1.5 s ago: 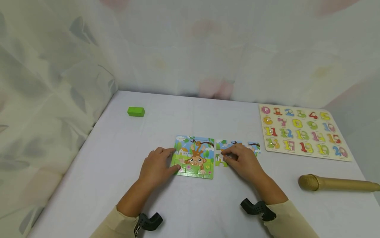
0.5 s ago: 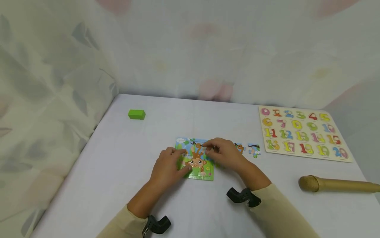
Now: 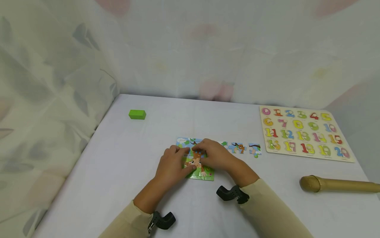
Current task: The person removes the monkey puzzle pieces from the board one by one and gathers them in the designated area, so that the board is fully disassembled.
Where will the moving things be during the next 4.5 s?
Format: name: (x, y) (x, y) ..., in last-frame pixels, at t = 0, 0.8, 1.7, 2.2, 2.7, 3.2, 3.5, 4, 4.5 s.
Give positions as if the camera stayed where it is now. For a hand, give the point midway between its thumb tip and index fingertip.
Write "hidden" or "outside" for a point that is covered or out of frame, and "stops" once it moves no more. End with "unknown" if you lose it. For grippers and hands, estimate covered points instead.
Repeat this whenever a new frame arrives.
monkey face centre puzzle piece: (195, 159) (195, 158) (196, 158) (194, 156) (195, 157) (205, 160) (215, 163) (233, 165) (243, 166)
right hand: (193, 155) (194, 155) (194, 154) (193, 151) (193, 151) (202, 150) (212, 152) (232, 155) (241, 156)

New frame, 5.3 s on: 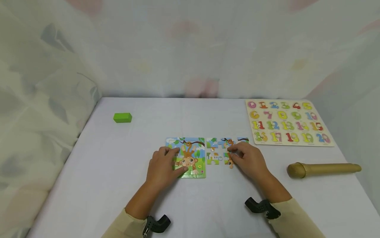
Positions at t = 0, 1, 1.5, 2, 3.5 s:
left hand: (178, 159) (181, 159) (186, 158) stops
right hand: (225, 153) (226, 151) (204, 149) (193, 151) (188, 153)

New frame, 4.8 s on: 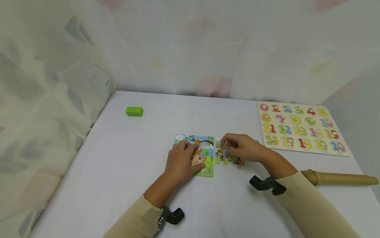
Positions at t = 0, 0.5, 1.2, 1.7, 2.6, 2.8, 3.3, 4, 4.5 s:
monkey eye and ear puzzle piece: (224, 156) (236, 156) (248, 158) (255, 160) (254, 161) stops
left hand: (198, 155) (198, 155) (198, 155) (198, 155) (198, 155) (198, 154) (198, 155) (198, 154) (187, 159)
right hand: (219, 150) (231, 151) (243, 156) (251, 158) (249, 159) (249, 159) (249, 159) (249, 158) (245, 157)

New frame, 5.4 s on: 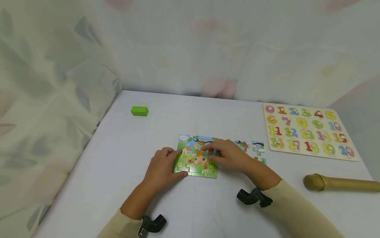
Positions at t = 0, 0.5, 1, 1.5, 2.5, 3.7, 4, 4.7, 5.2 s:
green corner puzzle piece with yellow and pink flowers: (181, 167) (181, 167) (181, 167) (183, 165) (182, 163) (205, 160) (212, 160) (226, 169) (225, 177)
right hand: (202, 155) (182, 159) (184, 161) (185, 161) (180, 158) (202, 152) (210, 152) (225, 163) (224, 171)

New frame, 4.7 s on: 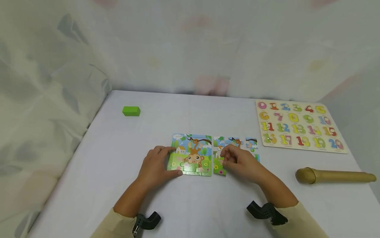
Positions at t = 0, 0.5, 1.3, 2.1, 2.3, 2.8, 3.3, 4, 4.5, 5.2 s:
green corner puzzle piece with yellow and pink flowers: (220, 167) (219, 175) stops
left hand: (173, 161) (173, 161) (173, 162) (173, 162) (173, 161) (178, 160) (181, 163) stops
right hand: (219, 161) (218, 169) (216, 170) (219, 162) (215, 162) (196, 159) (188, 161) (189, 165) (190, 164) (184, 164)

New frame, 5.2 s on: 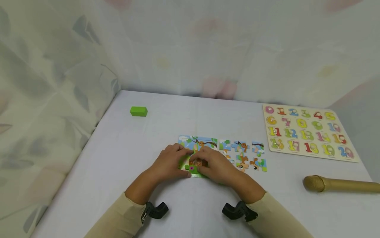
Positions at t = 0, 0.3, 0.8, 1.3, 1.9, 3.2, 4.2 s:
green edge puzzle piece with monkey chin: (194, 167) (194, 167) (200, 165) (213, 166) (232, 173) (239, 180) (240, 183)
left hand: (187, 164) (187, 165) (187, 165) (187, 164) (187, 164) (187, 164) (196, 163)
right hand: (189, 166) (189, 165) (195, 159) (210, 162) (228, 170) (235, 178) (229, 169)

